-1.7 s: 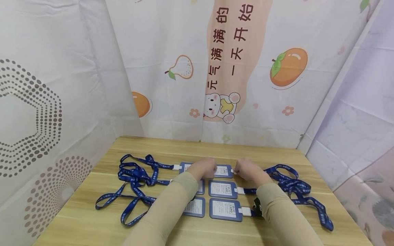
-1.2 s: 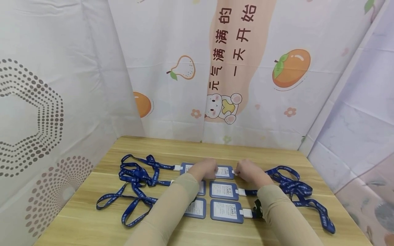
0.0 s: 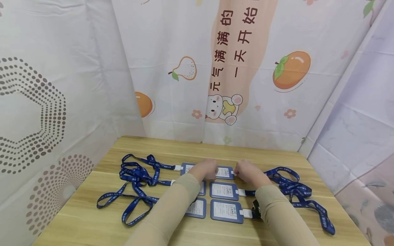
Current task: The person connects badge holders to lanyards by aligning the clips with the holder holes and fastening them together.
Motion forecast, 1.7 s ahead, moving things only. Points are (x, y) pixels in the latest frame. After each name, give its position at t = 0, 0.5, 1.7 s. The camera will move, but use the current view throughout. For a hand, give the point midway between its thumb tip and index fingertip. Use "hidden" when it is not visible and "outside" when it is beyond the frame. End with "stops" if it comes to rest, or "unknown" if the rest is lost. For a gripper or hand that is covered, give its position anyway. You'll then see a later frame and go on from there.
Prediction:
left hand: (219, 177) (218, 178) (224, 168)
right hand: (243, 177) (243, 177) (239, 168)

